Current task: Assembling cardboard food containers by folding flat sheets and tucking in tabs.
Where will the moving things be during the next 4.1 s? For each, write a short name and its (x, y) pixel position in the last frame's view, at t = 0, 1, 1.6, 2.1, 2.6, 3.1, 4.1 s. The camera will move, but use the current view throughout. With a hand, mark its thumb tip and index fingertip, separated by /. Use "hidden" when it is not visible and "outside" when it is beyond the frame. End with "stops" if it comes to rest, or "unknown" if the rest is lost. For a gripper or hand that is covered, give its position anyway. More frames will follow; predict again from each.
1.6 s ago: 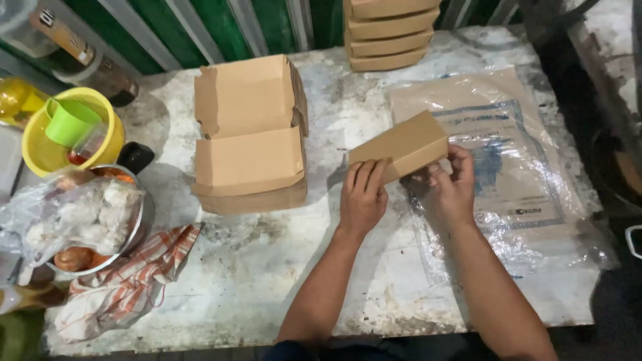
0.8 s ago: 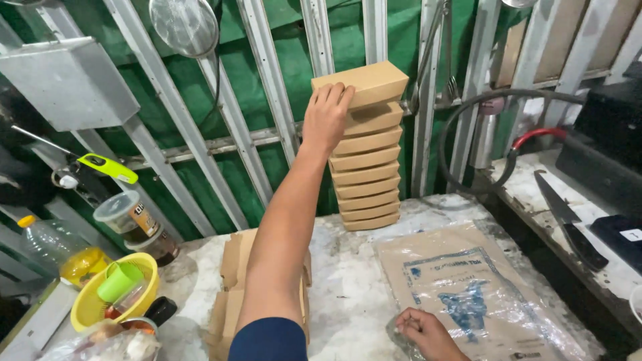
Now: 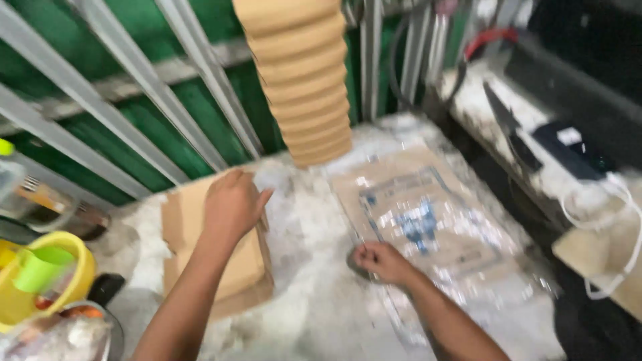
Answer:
brown cardboard clamshell container: (213, 236) (204, 243) (220, 239) (317, 230) (308, 229) (301, 233) (304, 234)
left hand: (268, 193)/(250, 179) (249, 272)/(253, 269) (267, 263)/(274, 257) (372, 279)/(367, 287) (356, 279)/(355, 284) (349, 268)/(352, 270) (350, 269)/(352, 263)
right hand: (358, 263)/(356, 260) (357, 258)/(354, 255) (364, 242)/(357, 245) (368, 240)/(373, 238) (369, 249)/(369, 238) (360, 263)/(357, 243) (359, 270)/(358, 264)

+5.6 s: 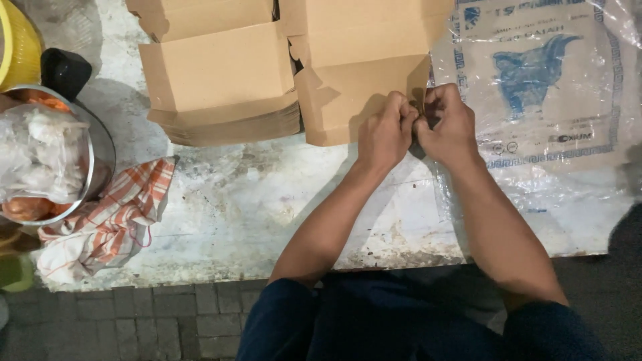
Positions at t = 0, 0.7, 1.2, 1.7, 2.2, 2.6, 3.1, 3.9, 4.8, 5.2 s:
brown cardboard clamshell container: (363, 60) (364, 64) (362, 66) (386, 56) (431, 35) (434, 33) (439, 34) (482, 37) (440, 33) (442, 39)
left hand: (413, 113)/(404, 114) (414, 117)/(406, 111) (418, 113)/(409, 105) (397, 100)/(393, 99) (382, 97)/(382, 81) (395, 98)/(390, 73) (407, 110)/(399, 76) (409, 113)/(409, 96) (370, 84)/(363, 63) (358, 82)/(354, 62)
right hand: (422, 119)/(430, 100) (425, 109)/(434, 104) (423, 120)/(432, 111) (468, 95)/(482, 89) (496, 89)/(509, 67) (414, 109)/(421, 105) (418, 111)/(420, 99) (425, 108)/(422, 106) (500, 85)/(523, 78) (471, 75)/(511, 37)

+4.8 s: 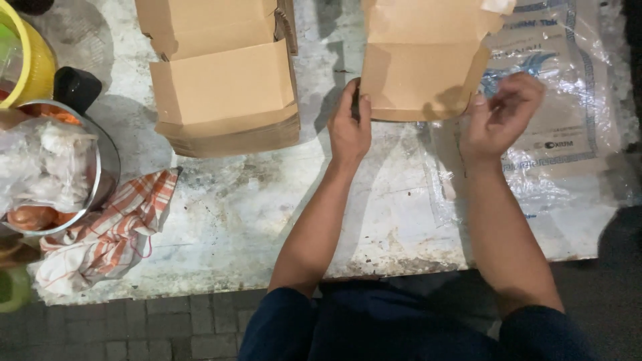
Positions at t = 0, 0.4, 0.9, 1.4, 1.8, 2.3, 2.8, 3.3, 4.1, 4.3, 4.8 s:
brown cardboard clamshell container: (426, 52) (428, 57) (378, 55) (415, 51) (445, 64) (448, 65) (468, 67) (491, 77) (414, 81) (422, 67) (394, 63)
left hand: (363, 98)/(357, 79) (353, 97)/(349, 79) (432, 106)/(420, 61) (414, 102)/(416, 107) (414, 109)/(392, 95) (406, 98)/(416, 93) (420, 113)/(428, 112) (424, 128)/(422, 111) (367, 96)/(353, 66) (390, 110)/(391, 101) (432, 127)/(430, 100)
right hand: (482, 97)/(502, 91) (456, 90)/(490, 56) (435, 124)/(430, 83) (447, 111)/(444, 103) (435, 110)/(435, 107) (424, 114)/(424, 110) (425, 118)/(429, 108) (418, 126)/(429, 112) (459, 101)/(480, 76) (471, 94)/(479, 75) (450, 93)/(454, 83)

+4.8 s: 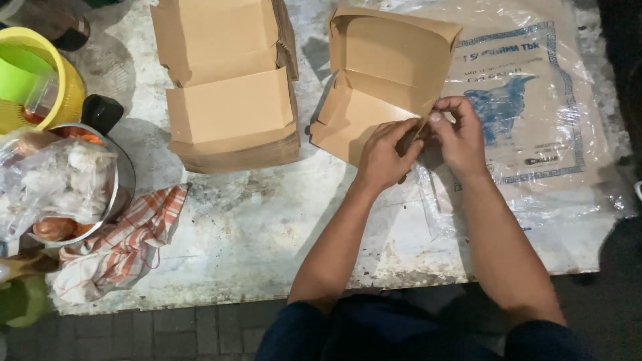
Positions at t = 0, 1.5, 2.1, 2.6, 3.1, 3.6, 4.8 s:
brown cardboard clamshell container: (383, 88) (363, 114) (367, 113) (344, 109) (347, 103) (348, 97) (382, 81)
left hand: (421, 145)/(417, 120) (416, 134)/(409, 121) (413, 140)/(409, 143) (391, 125)/(396, 119) (396, 124)/(395, 121) (398, 122)/(401, 126) (405, 130)/(401, 126)
right hand: (437, 114)/(441, 104) (420, 124)/(431, 105) (418, 128)/(429, 124) (425, 155)/(416, 135) (409, 137)/(419, 135) (405, 141)/(423, 126) (424, 125)/(434, 99)

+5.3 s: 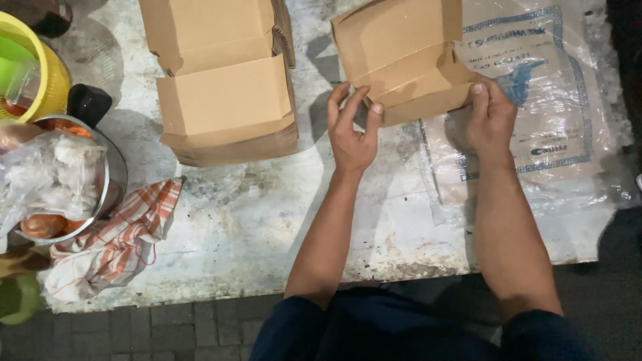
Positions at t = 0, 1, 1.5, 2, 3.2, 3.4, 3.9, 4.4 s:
brown cardboard clamshell container: (403, 62) (381, 60) (376, 71) (373, 74) (421, 64) (441, 61) (456, 63) (435, 59)
left hand: (378, 106)/(367, 88) (417, 118)/(421, 113) (412, 115)/(415, 115) (413, 118)/(416, 116) (434, 138)/(448, 131) (410, 122)/(344, 97) (398, 122)/(384, 86) (405, 125)/(391, 92)
right hand: (481, 84)/(471, 79) (432, 110)/(430, 106) (434, 109)/(427, 112) (426, 111)/(453, 90) (461, 92)/(488, 59) (475, 84)/(521, 52) (462, 94)/(512, 53) (427, 123)/(425, 107)

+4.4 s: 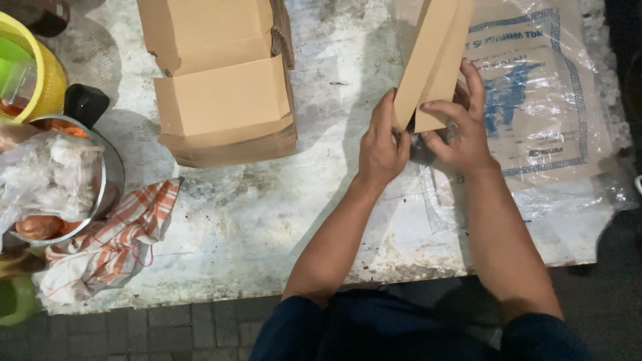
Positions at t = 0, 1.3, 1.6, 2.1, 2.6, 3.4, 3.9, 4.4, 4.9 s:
brown cardboard clamshell container: (434, 62) (419, 70) outside hidden hidden hidden hidden hidden hidden
unfolded brown cardboard container sheet: (218, 66) (218, 66) (218, 66) (218, 66) (218, 66) (211, 69) (185, 29) (409, 70) (440, 58)
left hand: (404, 127)/(390, 94) (434, 132)/(394, 100) outside unknown
right hand: (426, 125)/(424, 110) (439, 140)/(448, 94) (449, 108)/(457, 94) (414, 142)/(407, 138) (418, 141)/(410, 138) (414, 136)/(407, 129) (414, 134)/(409, 129) (477, 101)/(449, 78) (462, 92)/(463, 80)

